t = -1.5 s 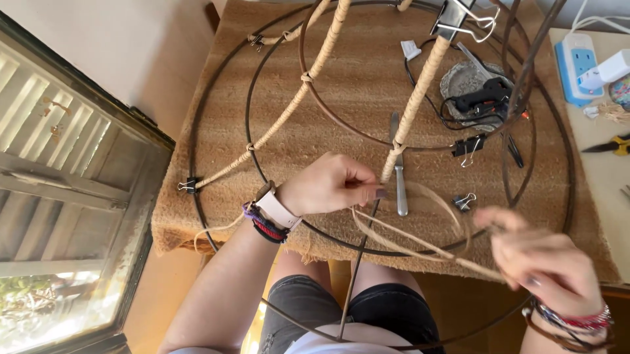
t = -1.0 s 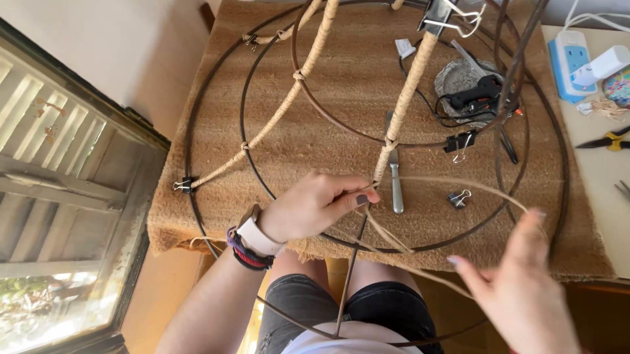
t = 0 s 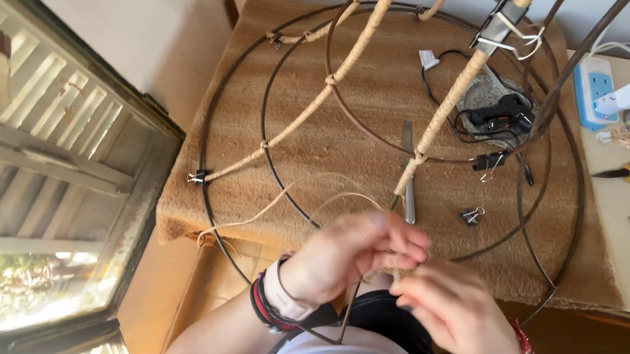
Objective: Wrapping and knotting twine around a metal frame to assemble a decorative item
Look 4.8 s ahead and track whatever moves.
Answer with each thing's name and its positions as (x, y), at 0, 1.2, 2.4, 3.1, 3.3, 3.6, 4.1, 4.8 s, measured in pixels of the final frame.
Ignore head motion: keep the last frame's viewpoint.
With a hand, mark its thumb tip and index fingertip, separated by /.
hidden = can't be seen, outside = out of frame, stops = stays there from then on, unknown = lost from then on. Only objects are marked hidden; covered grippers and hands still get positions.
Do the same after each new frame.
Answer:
loose tan twine strand: (359, 202) (379, 213) (382, 220) (401, 232) (399, 259) (407, 261) (401, 241) (378, 225)
left hand: (379, 218)/(391, 244) (375, 193)/(366, 221) (357, 204)/(363, 211) (384, 210)/(397, 234) (368, 211)/(375, 218) (384, 214)/(385, 206) (370, 211)/(381, 195) (395, 178)/(391, 178)
right hand: (417, 299)/(408, 291) (389, 224)/(386, 229) (399, 219)/(397, 220) (426, 283)/(407, 272) (428, 300)/(432, 295) (502, 287)/(485, 283) (506, 257)/(500, 267) (408, 192)/(395, 179)

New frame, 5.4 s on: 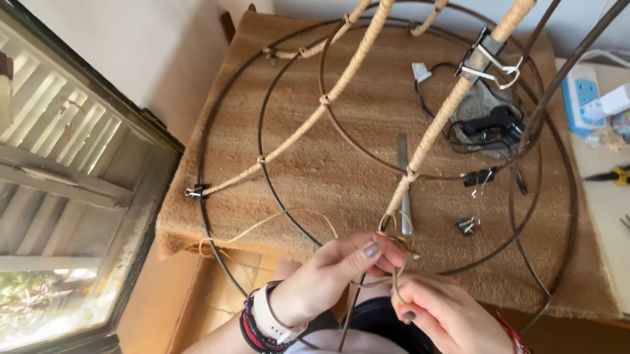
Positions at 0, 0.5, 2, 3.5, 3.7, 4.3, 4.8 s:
loose tan twine strand: (397, 251) (386, 253) (371, 237) (389, 231) (378, 241) (382, 244) (384, 249)
left hand: (370, 240)/(394, 261) (380, 250)/(388, 231) (357, 222)/(366, 244) (369, 244)/(375, 239) (355, 268)/(369, 241) (354, 219)/(363, 228) (366, 228)/(373, 210)
right hand: (399, 306)/(409, 319) (402, 303)/(384, 290) (451, 251)/(446, 247) (445, 242)/(433, 247) (430, 262)/(406, 254) (408, 314)/(391, 292) (447, 296)/(451, 301)

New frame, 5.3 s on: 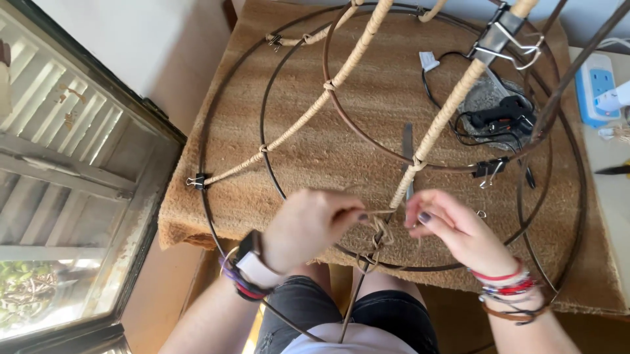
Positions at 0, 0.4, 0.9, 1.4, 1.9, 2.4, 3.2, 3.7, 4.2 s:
loose tan twine strand: (379, 228) (377, 230) (387, 229) (390, 240) (376, 256) (369, 243) (370, 247) (376, 238) (370, 251)
left hand: (358, 208)/(365, 216) (399, 197)/(400, 191) (379, 231)/(394, 240) (371, 225)/(385, 234) (370, 226)/(365, 241) (391, 197)/(391, 193) (360, 206)/(363, 200) (377, 193)/(384, 189) (383, 222)/(384, 227)
right hand: (422, 217)/(408, 208) (406, 211)/(399, 206) (426, 283)/(424, 285) (394, 317)/(380, 281) (428, 248)/(414, 225) (410, 219)/(400, 200) (433, 246)/(415, 237) (416, 233)/(406, 234) (398, 277)/(388, 248)

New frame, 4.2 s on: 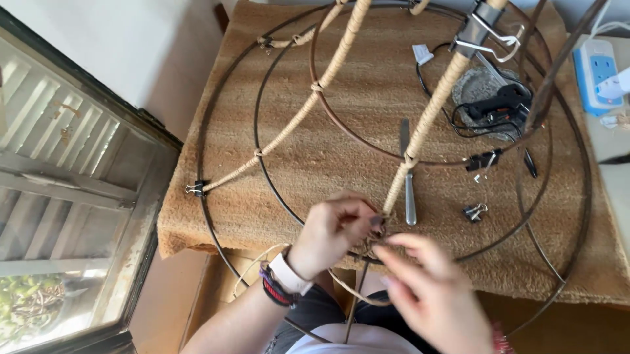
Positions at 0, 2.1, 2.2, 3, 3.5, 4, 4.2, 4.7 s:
loose tan twine strand: (366, 251) (401, 290) (404, 286) (347, 293) (301, 188) (328, 175) (372, 238) (370, 259)
left hand: (377, 221)/(379, 226) (308, 268)/(325, 279) (324, 279)/(326, 280) (276, 270)/(271, 275) (341, 236)/(341, 239) (376, 212)/(388, 206) (360, 200)/(375, 186) (376, 313)/(375, 296)
right hand: (395, 275)/(384, 247) (443, 316)/(447, 314) (491, 309)/(501, 315) (414, 320)/(407, 308) (349, 327)/(319, 302) (398, 246)/(389, 238) (407, 259)/(412, 252) (419, 283)/(410, 296)

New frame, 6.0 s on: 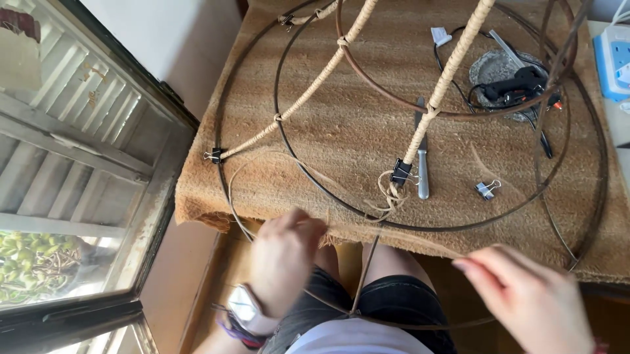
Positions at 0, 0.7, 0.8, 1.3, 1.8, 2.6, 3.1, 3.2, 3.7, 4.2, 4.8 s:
loose tan twine strand: (379, 228) (314, 191) (317, 196) (317, 169) (379, 193) (429, 234) (388, 243) (385, 222) (370, 246) (382, 195) (392, 207)
left hand: (331, 235)/(329, 234) (309, 213)/(301, 213) (311, 201)/(310, 179) (378, 194)/(373, 196) (376, 252)/(385, 234) (325, 219)/(327, 195) (347, 232)/(348, 218) (386, 260)/(399, 231) (341, 236)/(333, 229) (338, 188)/(334, 190) (356, 175)/(362, 169)
right hand: (457, 268)/(463, 267) (432, 253)/(429, 245) (439, 236)/(438, 235) (412, 216)/(402, 204) (398, 266)/(407, 269) (474, 263)/(477, 260) (425, 257)/(426, 250) (410, 258)/(412, 256) (409, 250)/(406, 249) (433, 199)/(426, 196) (435, 234)/(445, 230)

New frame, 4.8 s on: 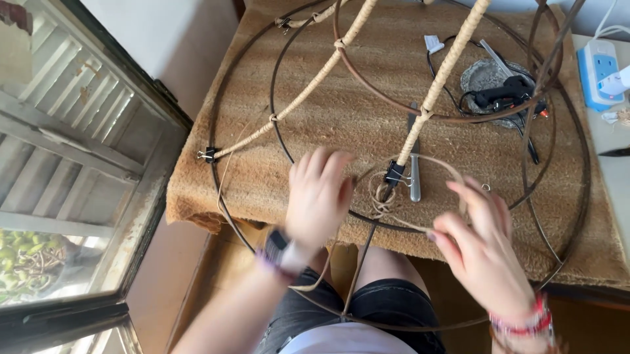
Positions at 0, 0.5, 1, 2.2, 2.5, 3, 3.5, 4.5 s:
loose tan twine strand: (389, 211) (410, 266) (388, 233) (382, 247) (383, 244) (382, 239) (373, 226) (369, 227)
left hand: (354, 179)/(360, 173) (354, 236)/(340, 237) (295, 221)/(307, 208) (355, 249)/(357, 240) (337, 244)/(343, 223) (382, 200)/(375, 190) (370, 176)/(362, 193) (338, 247)/(353, 263)
right hand: (431, 237)/(441, 234) (466, 278)/(476, 280) (475, 275)/(483, 280) (406, 271)/(405, 270) (410, 265)/(406, 261) (405, 258)/(403, 255) (416, 246)/(406, 243) (384, 250)/(375, 239)

